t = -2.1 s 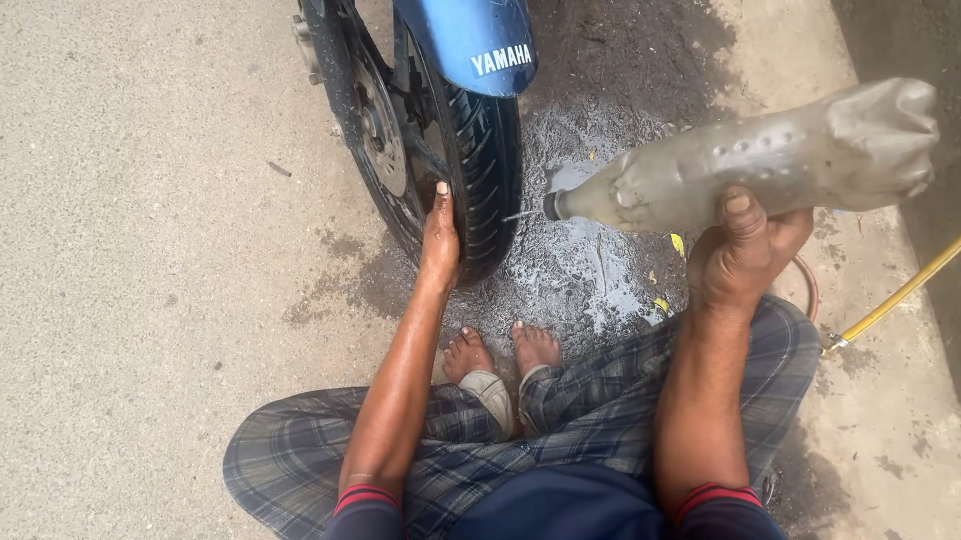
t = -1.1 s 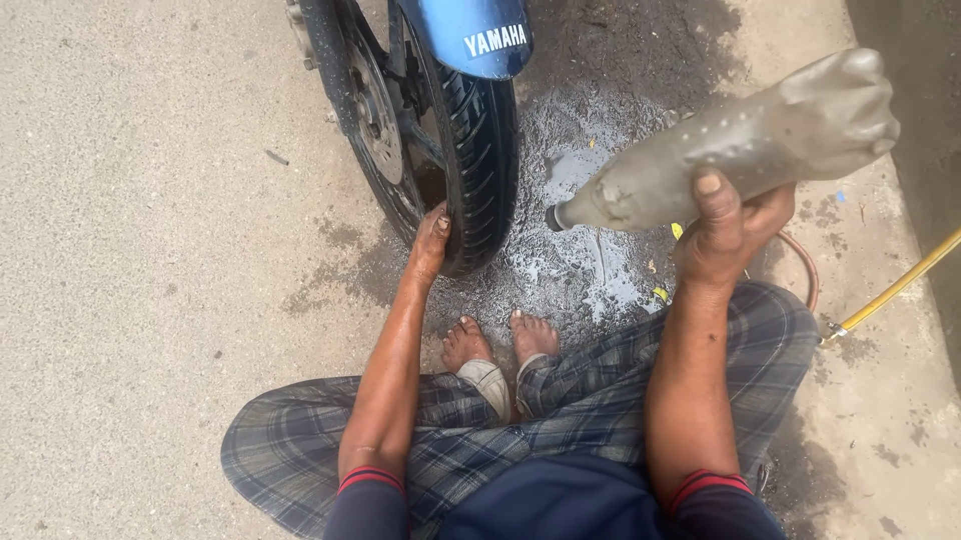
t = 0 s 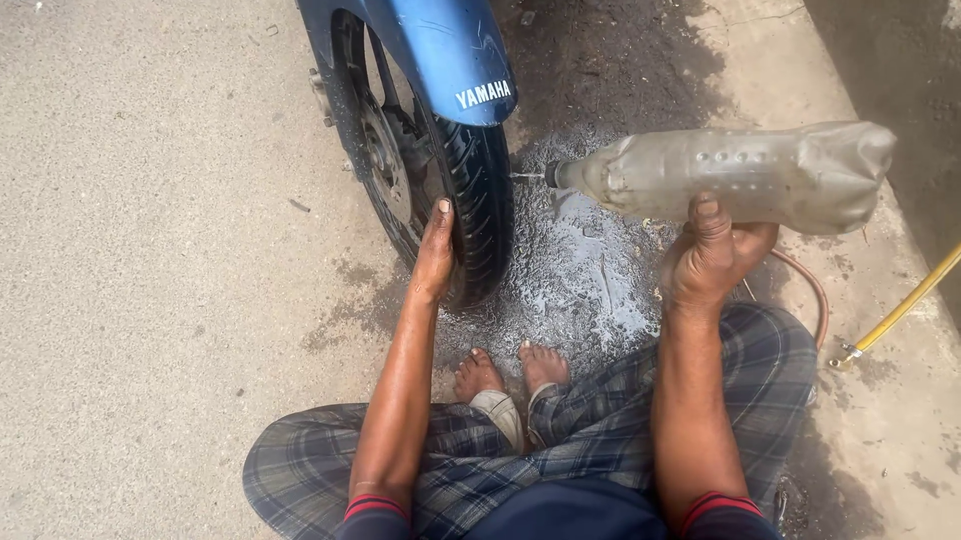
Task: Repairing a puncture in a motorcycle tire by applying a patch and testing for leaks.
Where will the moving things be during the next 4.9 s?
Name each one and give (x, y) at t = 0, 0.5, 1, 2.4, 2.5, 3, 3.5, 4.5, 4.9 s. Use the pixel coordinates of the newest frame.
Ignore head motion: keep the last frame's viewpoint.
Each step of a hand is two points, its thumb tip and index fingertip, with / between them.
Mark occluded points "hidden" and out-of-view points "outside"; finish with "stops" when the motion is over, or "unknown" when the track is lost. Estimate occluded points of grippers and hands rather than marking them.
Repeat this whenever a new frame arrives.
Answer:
translucent plastic squeeze bottle: (724, 177) (713, 176) (689, 187) (681, 168) (682, 179) (673, 178) (638, 186) (660, 179) (704, 182)
motorcycle front wheel with black tire: (425, 158) (425, 160) (427, 158) (415, 154) (417, 164) (418, 164) (424, 170) (415, 174) (423, 170)
left hand: (442, 202)/(463, 193) (448, 210)/(445, 199) (451, 210)/(459, 192) (439, 213)/(463, 224) (436, 213)/(462, 226) (434, 217)/(455, 231) (428, 223)/(454, 233) (412, 190)/(439, 184) (427, 195)/(461, 194)
right hand: (708, 199)/(744, 160) (693, 204)/(733, 158) (655, 220)/(710, 167) (693, 190)/(727, 146) (687, 195)/(730, 151) (663, 200)/(726, 147) (614, 220)/(671, 157) (660, 208)/(694, 153) (706, 207)/(747, 161)

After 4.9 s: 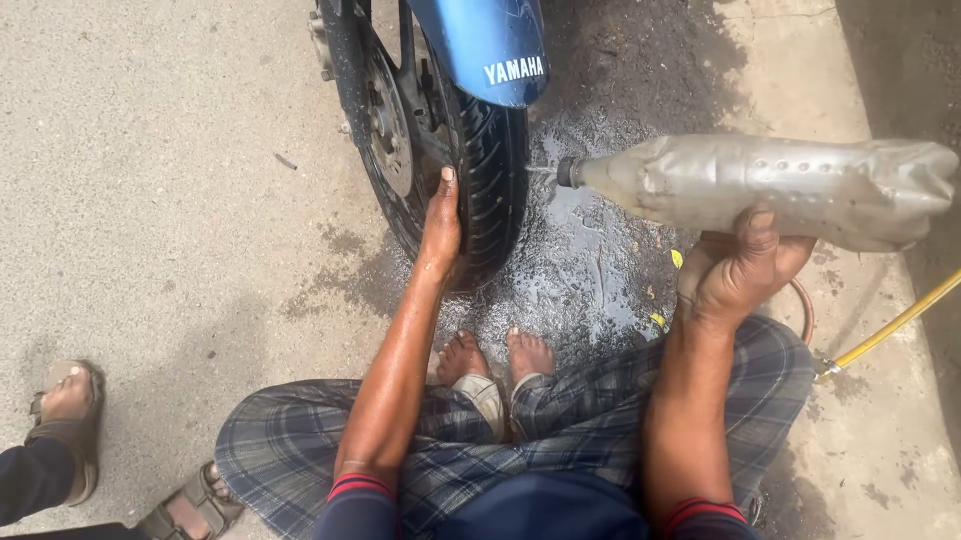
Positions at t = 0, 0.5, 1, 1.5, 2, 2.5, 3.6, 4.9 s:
translucent plastic squeeze bottle: (758, 185) (740, 189) (770, 179) (745, 180) (712, 168) (658, 170) (693, 181) (751, 194)
left hand: (446, 170)/(477, 171) (447, 175)/(478, 174) (446, 185)/(475, 177) (448, 209)/(480, 217) (448, 215)/(478, 213) (448, 216)/(474, 203) (425, 196)/(430, 207) (445, 168)/(477, 167)
right hand: (763, 213)/(803, 166) (744, 218)/(794, 164) (782, 204)/(813, 160) (767, 206)/(791, 148) (713, 185)/(759, 142) (639, 189)/(695, 141) (684, 206)/(737, 154) (747, 219)/(801, 155)

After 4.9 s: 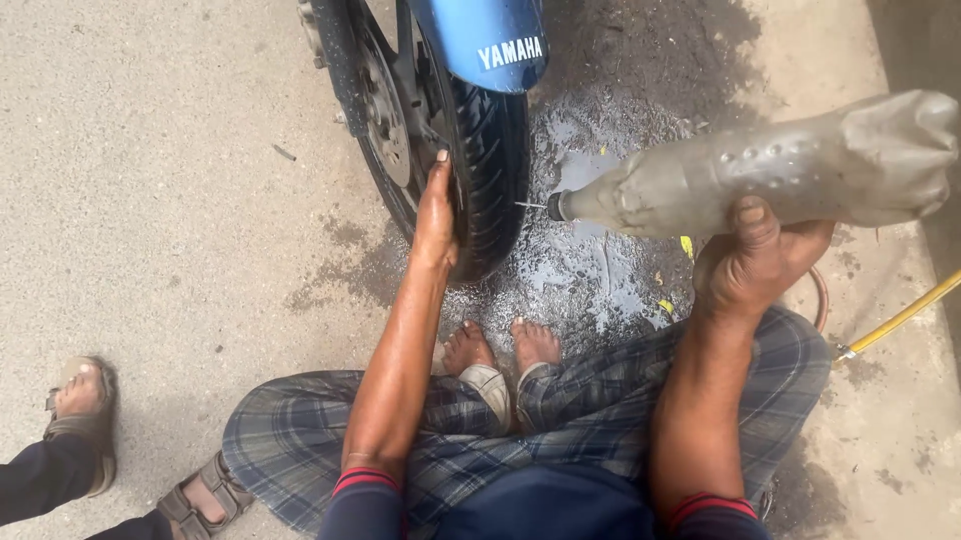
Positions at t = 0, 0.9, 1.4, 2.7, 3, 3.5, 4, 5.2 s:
translucent plastic squeeze bottle: (758, 175) (717, 161) (727, 154) (713, 176) (708, 182) (708, 175) (687, 179) (722, 178)
motorcycle front wheel with black tire: (441, 135) (443, 126) (433, 124) (441, 137) (441, 136) (437, 131) (414, 137) (414, 135)
left hand: (438, 149)/(472, 149) (452, 185)/(481, 176) (441, 193)/(472, 194) (451, 188)/(446, 211) (453, 195)/(454, 213) (450, 189)/(450, 193) (500, 174)/(414, 123) (422, 139)/(464, 133)
right hand: (754, 202)/(813, 132) (700, 192)/(752, 131) (711, 190)/(764, 122) (712, 205)/(766, 139) (713, 210)/(764, 140) (713, 203)/(769, 138) (695, 207)/(752, 145) (726, 212)/(789, 146)

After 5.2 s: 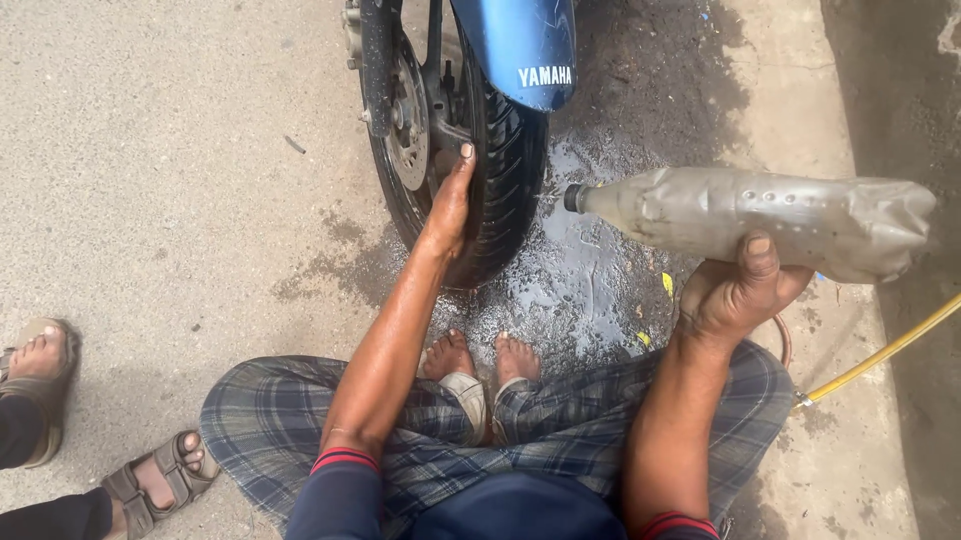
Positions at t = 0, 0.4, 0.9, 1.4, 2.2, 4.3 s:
translucent plastic squeeze bottle: (754, 216) (723, 190) (697, 186) outside outside hidden
motorcycle front wheel with black tire: (456, 143) (467, 132) (465, 132) (460, 150) (524, 203) (605, 105)
left hand: (467, 147)/(502, 148) (471, 180)/(496, 187) (470, 187)/(495, 200) (469, 196)/(484, 185) (498, 205)/(504, 185) (479, 398)/(477, 398)
right hand: (762, 245)/(817, 195) (725, 211)/(761, 163) (695, 207)/(748, 160) outside outside (683, 7)/(685, 16)

